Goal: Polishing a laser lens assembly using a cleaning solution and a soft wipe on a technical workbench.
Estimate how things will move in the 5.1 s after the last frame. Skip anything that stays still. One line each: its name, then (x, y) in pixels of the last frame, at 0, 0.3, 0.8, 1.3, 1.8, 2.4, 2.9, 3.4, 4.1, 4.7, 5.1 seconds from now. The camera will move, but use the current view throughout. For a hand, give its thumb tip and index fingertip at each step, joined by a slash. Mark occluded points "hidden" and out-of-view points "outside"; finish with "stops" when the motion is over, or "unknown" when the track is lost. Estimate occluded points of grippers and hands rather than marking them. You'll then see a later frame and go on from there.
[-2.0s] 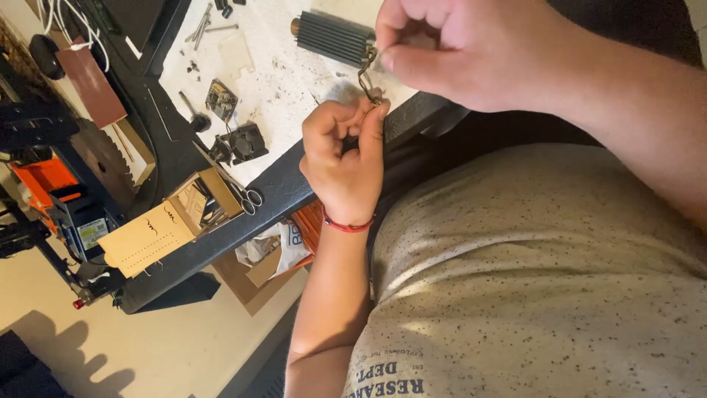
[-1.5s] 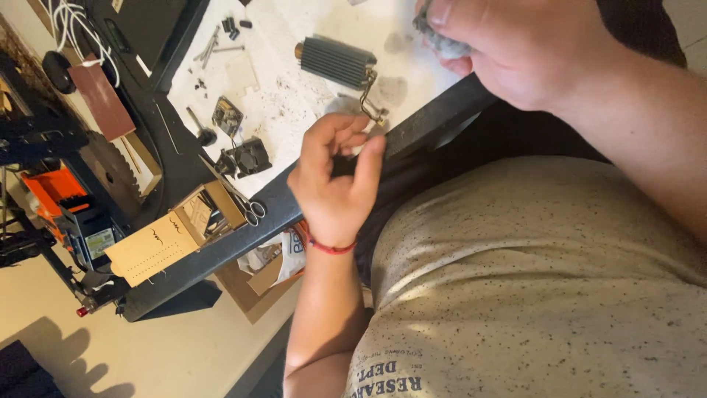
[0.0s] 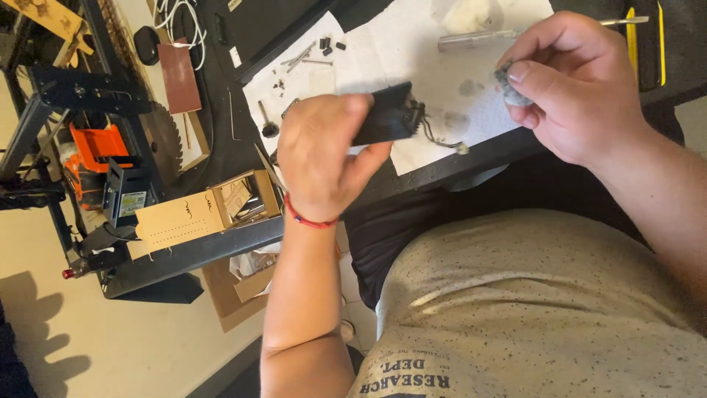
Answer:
finned laser module with wires: (383, 114) (360, 78) (353, 113) (363, 12) outside outside outside (357, 7) (370, 26) (360, 28) (372, 44)
brass lens barrel: hidden hidden hidden hidden hidden hidden (365, 5) outside (377, 14) (362, 19) (366, 39)
dirty gray cotton wad: (513, 85) (512, 82) (513, 83) (516, 80) (516, 79) (517, 80) (516, 76) (500, 48) (446, 116) stops
white cotton wad: (470, 14) (470, 14) (470, 14) (470, 14) (470, 14) (470, 14) (470, 14) (470, 14) (470, 14) outside outside
left hand: (387, 135)/(356, 102) (349, 88)/(355, 79) (334, 121)/(370, 64) (369, 31)/outside (405, 2)/outside outside (382, 10)/outside (365, 23)/outside (376, 41)/(357, 2) (364, 47)/(342, 10) (371, 59)/(354, 12)
right hand: (508, 72)/(514, 65) (508, 71)/(513, 63) (511, 71)/(514, 64) (515, 66)/(517, 65) (514, 68)/(514, 67) (515, 65)/(516, 62) (519, 66)/(523, 55) (507, 73)/(500, 28) (474, 17)/(457, 13) outside outside/(423, 4)

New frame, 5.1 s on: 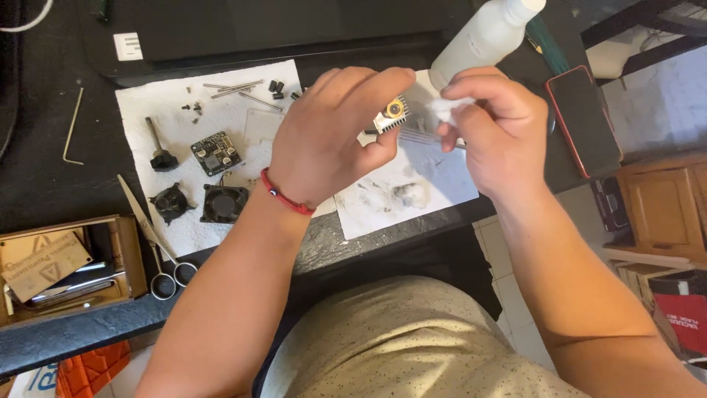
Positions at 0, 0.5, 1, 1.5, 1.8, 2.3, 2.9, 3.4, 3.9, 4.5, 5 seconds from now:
finned laser module with wires: (388, 114) (398, 118) (405, 132) (395, 102) (401, 110) (412, 111) (395, 98) (400, 80) (398, 78) (396, 76) (396, 72)
brass lens barrel: (394, 108) (406, 119) (413, 131) (399, 94) (403, 107) (405, 113) (392, 110) (387, 97) (382, 97) (382, 98) (388, 99)
white cotton wad: (449, 108) (463, 112) (451, 99) (470, 138) (429, 118) (424, 113) (419, 107) (424, 98) (421, 98) stops
left hand: (383, 126)/(407, 83) (392, 133)/(402, 91) (397, 137)/(416, 113) (403, 124)/(404, 68) (407, 123)/(418, 90) (405, 110)/(419, 98) (414, 119)/(393, 106) (380, 102)/(385, 89) (382, 104)/(370, 84) (383, 107)/(370, 93) (373, 88)/(347, 133)
right hand: (456, 105)/(446, 102) (459, 109)/(479, 107) (463, 81)/(472, 70) (484, 88)/(478, 135) (387, 130)/(394, 92) (378, 108)/(386, 86) (393, 113)/(398, 71) (407, 81)/(409, 59) (401, 76)/(411, 60) (399, 72)/(411, 60) (402, 68)/(412, 58)

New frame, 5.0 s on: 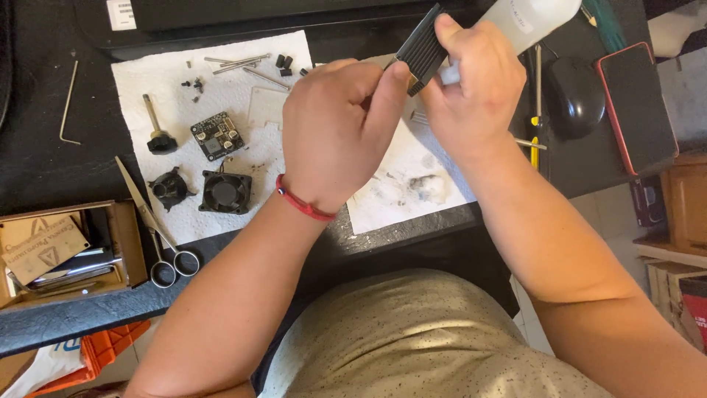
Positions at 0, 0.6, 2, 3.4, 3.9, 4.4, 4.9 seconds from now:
finned laser module with wires: (423, 48) (421, 47) (425, 44) (429, 47) (452, 47) (459, 48) (447, 60)
brass lens barrel: (411, 82) (403, 77) (404, 77) (399, 89) (398, 99) (388, 106) (387, 108)
white cotton wad: (450, 73) (448, 73) (452, 68) (461, 62) (475, 68) (485, 69) (475, 77)
left hand: (394, 68)/(361, 121) (414, 81)/(387, 83) (402, 95)/(393, 80) (400, 95)/(380, 104) (391, 109)/(382, 100) (378, 112)/(374, 110) (392, 94)/(392, 58)
right hand: (431, 42)/(443, 30) (439, 50)/(440, 32) (447, 52)/(443, 23) (446, 57)/(445, 18) (420, 49)/(461, 17) (422, 52)/(465, 20) (410, 69)/(449, 30)

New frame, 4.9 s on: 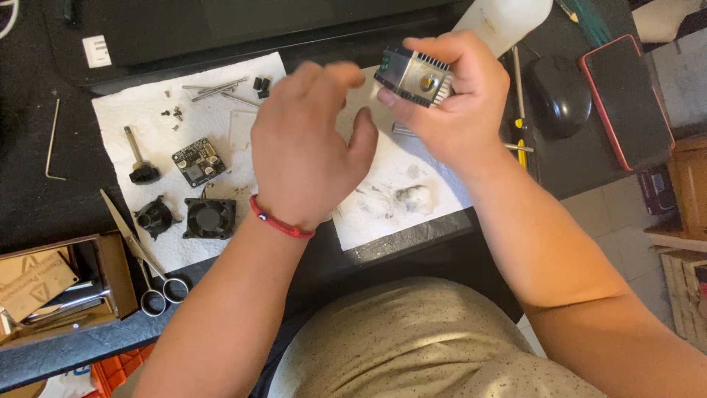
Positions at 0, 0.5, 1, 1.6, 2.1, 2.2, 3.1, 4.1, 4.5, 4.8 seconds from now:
finned laser module with wires: (415, 76) (392, 112) (391, 123) (391, 117) (394, 120) (393, 116) (367, 116) (374, 117) (380, 110) (373, 110)
white cotton wad: (444, 91) (455, 98) (468, 107) (452, 160) (458, 165) (465, 168) (376, 100) (381, 106) (395, 167) (371, 129)
left hand: (362, 114)/(358, 80) (404, 137)/(402, 83) (412, 144)/(397, 89) (415, 146)/(393, 89) (417, 143)/(397, 90) (415, 137)/(397, 86) (406, 123)/(375, 87) (363, 115)/(366, 77) (365, 136)/(365, 79) (366, 125)/(366, 82)
right hand: (379, 87)/(414, 47) (366, 141)/(392, 86) (486, 132)/(468, 98) (463, 152)/(461, 166) (464, 169)/(458, 156) (473, 171)/(478, 157) (387, 94)/(374, 95) (416, 92)/(397, 104) (434, 162)/(401, 174) (390, 118)/(374, 130)

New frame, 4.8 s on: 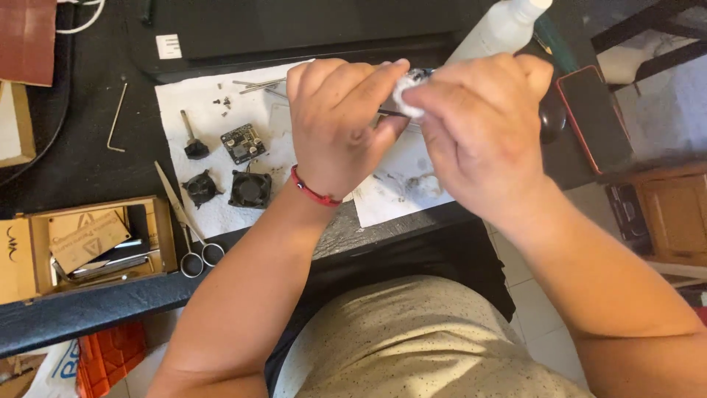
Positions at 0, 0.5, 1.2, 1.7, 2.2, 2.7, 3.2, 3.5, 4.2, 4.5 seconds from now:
finned laser module with wires: (402, 93) (409, 89) (409, 88) (408, 90) (411, 96) (418, 97) (413, 109) (420, 105) stops
white cotton wad: (409, 96) (474, 158) (409, 100) (429, 118) (407, 116) (413, 115) (418, 101) (522, 30) (547, 74) (509, 120)
left hand: (394, 107)/(401, 69) (392, 103)/(401, 67) (400, 107)/(398, 69) (417, 98)/(399, 72) (399, 109)/(400, 74) (405, 105)/(407, 80) (406, 110)/(408, 78) (397, 114)/(414, 81) (434, 120)/(424, 84) (396, 119)/(422, 82)
right hand: (423, 88)/(411, 96) (489, 164)/(481, 150) (434, 98)/(416, 89) (426, 127)/(425, 124) (421, 120)/(413, 111) (426, 120)/(424, 113) (429, 92)/(430, 79) (528, 27)/(527, 20) (564, 77)/(561, 62) (497, 123)/(508, 116)

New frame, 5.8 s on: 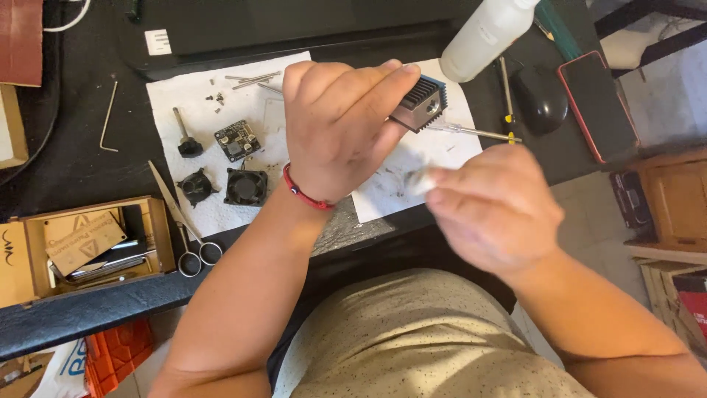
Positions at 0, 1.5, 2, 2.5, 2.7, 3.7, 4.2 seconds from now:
finned laser module with wires: (419, 103) (415, 106) (401, 95) (404, 97) (405, 98) (406, 96) (392, 103)
white cotton wad: (421, 181) (441, 168) (459, 141) (474, 119) (463, 124) (467, 81) (389, 88)
left hand: (381, 104)/(412, 78) (401, 103)/(406, 74) (393, 100)/(401, 67) (420, 109)/(406, 68) (405, 106)/(408, 72) (423, 111)/(407, 76) (419, 113)/(399, 83)
right hand: (418, 197)/(427, 195) (423, 136)/(430, 154) (436, 148)/(416, 134) (480, 127)/(455, 127) (468, 120)/(451, 120) (469, 62)/(454, 70) (405, 65)/(395, 81)

